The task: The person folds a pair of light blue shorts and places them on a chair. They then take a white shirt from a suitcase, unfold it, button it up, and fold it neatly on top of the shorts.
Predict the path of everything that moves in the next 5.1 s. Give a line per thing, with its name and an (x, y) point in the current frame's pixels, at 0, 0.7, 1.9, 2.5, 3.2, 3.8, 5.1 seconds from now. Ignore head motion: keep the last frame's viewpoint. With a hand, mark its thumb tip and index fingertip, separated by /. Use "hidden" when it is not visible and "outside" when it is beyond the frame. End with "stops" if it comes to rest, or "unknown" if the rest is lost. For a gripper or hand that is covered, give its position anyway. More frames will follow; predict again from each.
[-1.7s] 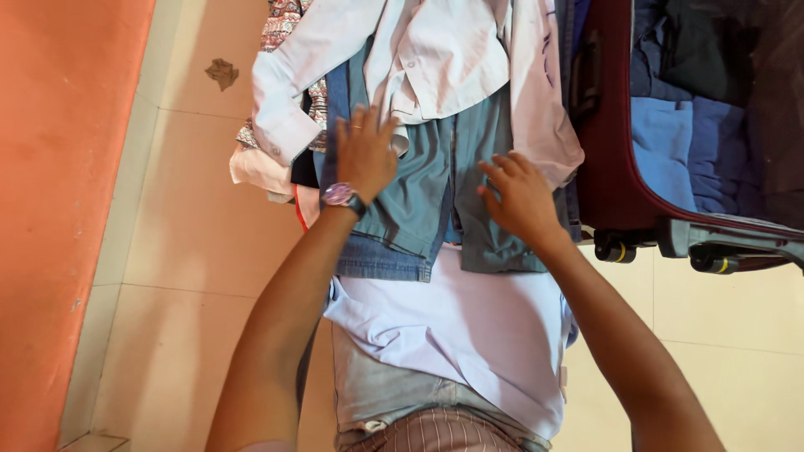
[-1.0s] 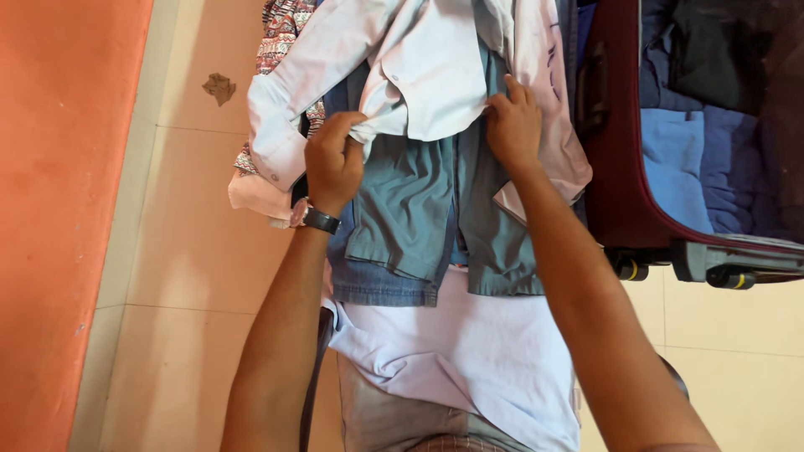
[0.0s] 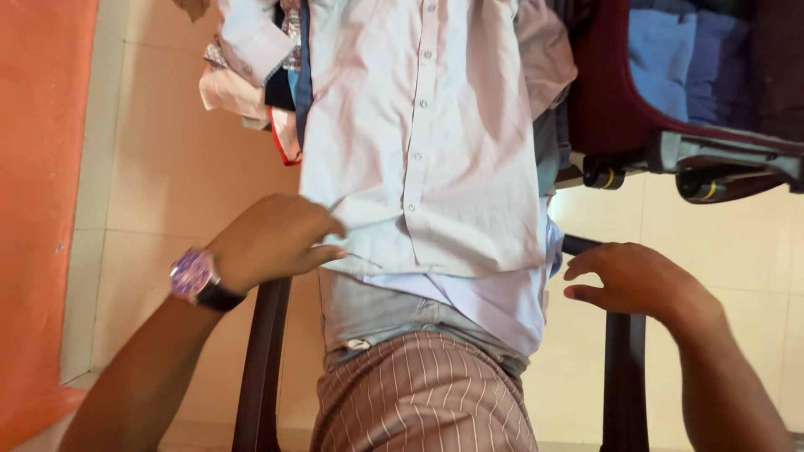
white long-sleeved button-up shirt: (421, 107) (417, 120) (427, 98) (426, 90) (430, 89) (430, 82) (429, 80)
left hand: (336, 255)/(336, 239) (409, 200)/(408, 199) (457, 154)/(449, 142) (454, 151)/(443, 162) (458, 159)/(450, 155) (451, 164)/(454, 161) (456, 157)/(450, 161)
right hand: (565, 289)/(563, 271) (432, 211)/(433, 202) (473, 153)/(469, 138) (468, 156)/(464, 164) (469, 151)/(463, 157) (471, 153)/(467, 163) (466, 164)/(464, 165)

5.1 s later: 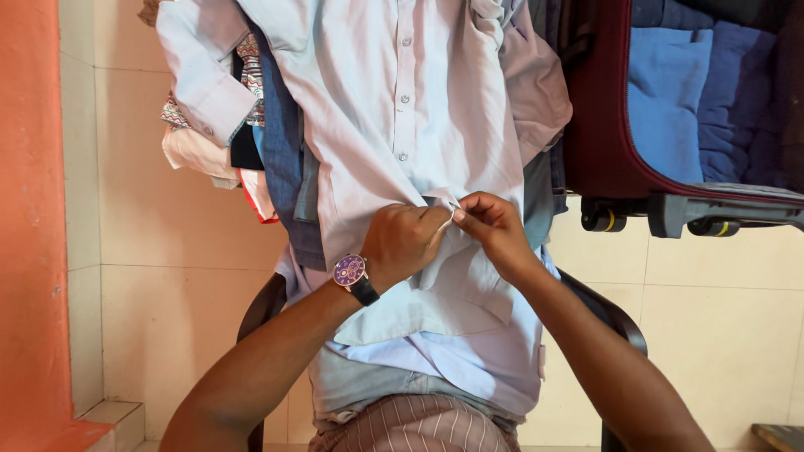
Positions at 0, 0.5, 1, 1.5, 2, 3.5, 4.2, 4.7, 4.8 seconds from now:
left hand: (443, 221)/(438, 226) (447, 218)/(448, 212) (442, 212)/(443, 212) (442, 216)/(443, 215) (432, 222)/(444, 210) (419, 194)/(426, 199) (420, 211)/(420, 202) (423, 217)/(427, 205) (431, 217)/(431, 205)
right hand: (457, 215)/(455, 215) (457, 207)/(450, 209) (453, 211)/(453, 207) (450, 215)/(449, 216) (453, 210)/(449, 214) (483, 184)/(483, 182) (455, 221)/(444, 218) (447, 211)/(461, 214) (450, 211)/(461, 209)

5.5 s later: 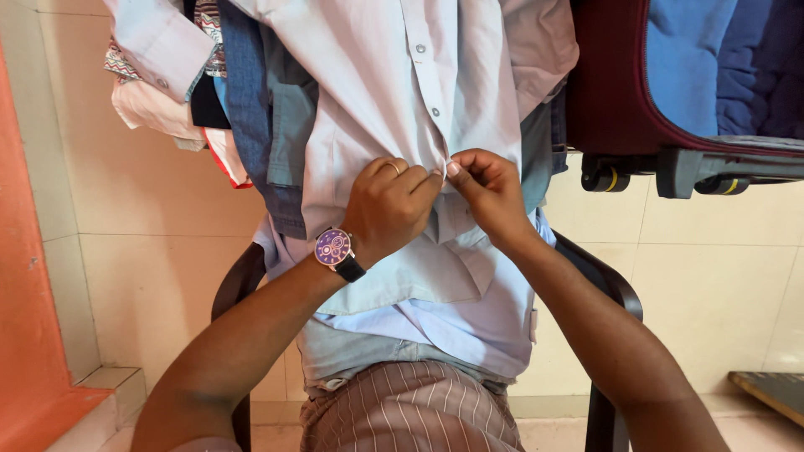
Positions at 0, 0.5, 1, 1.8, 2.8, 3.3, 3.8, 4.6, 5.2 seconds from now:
white long-sleeved button-up shirt: (421, 103) (423, 106) (418, 109) (418, 107) (420, 111) (420, 109) (416, 108) (413, 122) (418, 123)
left hand: (429, 189)/(438, 177) (434, 174)/(429, 172) (431, 175)/(433, 172) (431, 169)/(434, 168) (441, 188)/(442, 179) (440, 177)/(451, 173) (377, 128)/(362, 125) (409, 161)/(414, 146) (435, 176)/(422, 154)
right hand: (450, 167)/(445, 170) (448, 170)/(443, 174) (447, 173)/(443, 178) (435, 176)/(433, 161) (450, 182)/(445, 174) (465, 173)/(463, 166) (481, 172)/(479, 163) (445, 202)/(446, 198) (444, 168)/(450, 161)

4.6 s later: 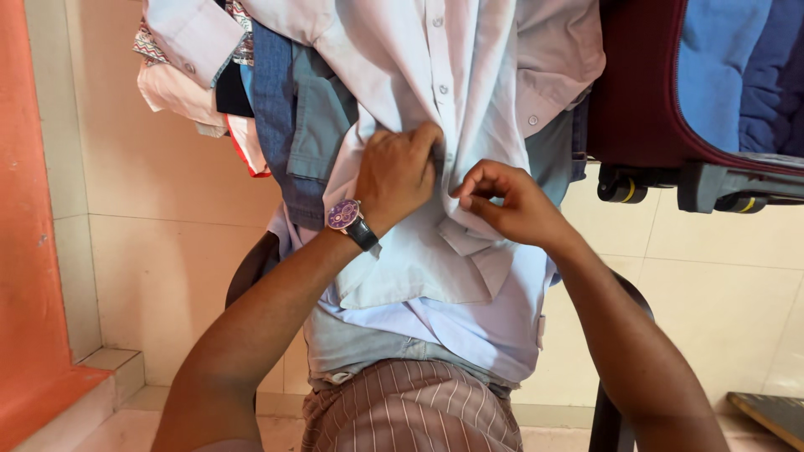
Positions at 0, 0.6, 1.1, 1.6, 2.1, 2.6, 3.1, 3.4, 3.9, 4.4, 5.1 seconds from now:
left hand: (427, 158)/(433, 143) (453, 174)/(441, 151) (444, 163)/(449, 156) (454, 171)/(452, 169) (452, 177)/(460, 166) (443, 159)/(446, 160) (454, 171)/(446, 163) (448, 165)/(449, 164) (461, 182)/(456, 170) (456, 177)/(454, 164) (455, 171)/(457, 170)
right hand: (461, 201)/(462, 197) (463, 166)/(468, 160) (470, 170)/(463, 159) (466, 164)/(464, 167) (474, 158)/(470, 160) (464, 162)/(458, 163) (464, 166)/(456, 167) (465, 167)/(462, 165) (464, 170)/(471, 170) (463, 168)/(468, 168) (473, 165)/(475, 170)

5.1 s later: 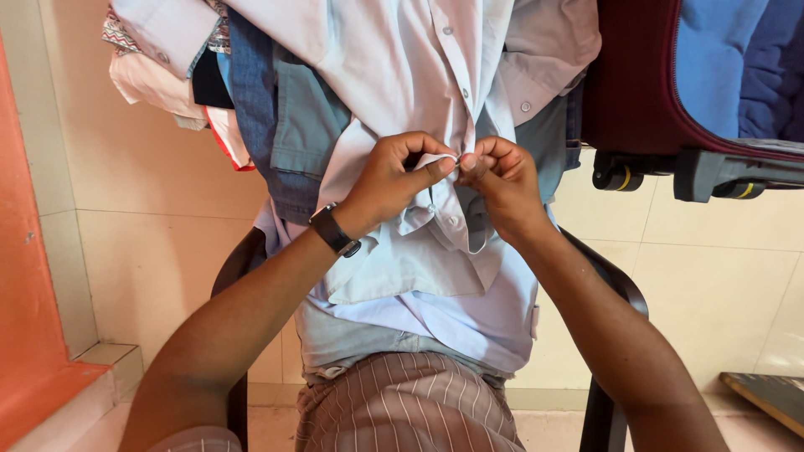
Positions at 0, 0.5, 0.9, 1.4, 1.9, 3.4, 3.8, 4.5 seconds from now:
left hand: (449, 166)/(450, 164) (393, 120)/(401, 132) (418, 153)/(420, 125) (424, 146)/(425, 136) (448, 165)/(443, 156) (445, 166)/(445, 163) (449, 156)/(452, 158) (450, 164)/(444, 152)
right hand: (467, 158)/(469, 163) (477, 153)/(488, 153) (481, 172)/(482, 147) (477, 177)/(456, 169) (453, 163)/(451, 162) (461, 154)/(457, 159) stops

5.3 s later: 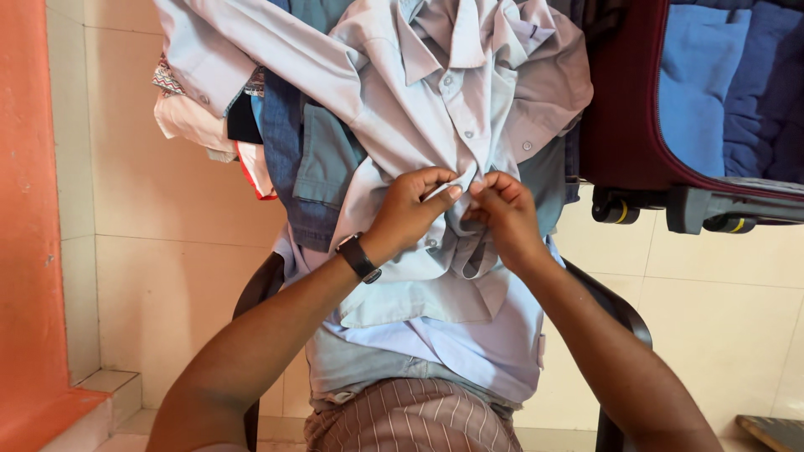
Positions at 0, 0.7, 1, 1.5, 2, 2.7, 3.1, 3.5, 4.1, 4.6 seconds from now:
left hand: (458, 192)/(461, 184) (433, 187)/(446, 164) (441, 189)/(436, 183) (454, 191)/(443, 182) (458, 196)/(450, 189) (459, 190)/(459, 184) (461, 202)/(453, 186) (451, 201)/(450, 189) (449, 202)/(449, 188) (453, 195)/(451, 185)
right hand: (478, 187)/(478, 192) (493, 198)/(489, 186) (483, 207)/(469, 198) (470, 199)/(462, 188) (466, 186)/(472, 188) (474, 183)/(468, 189) (467, 192)/(465, 197) (461, 196)/(457, 202) (463, 193)/(461, 202) (464, 189)/(462, 197)

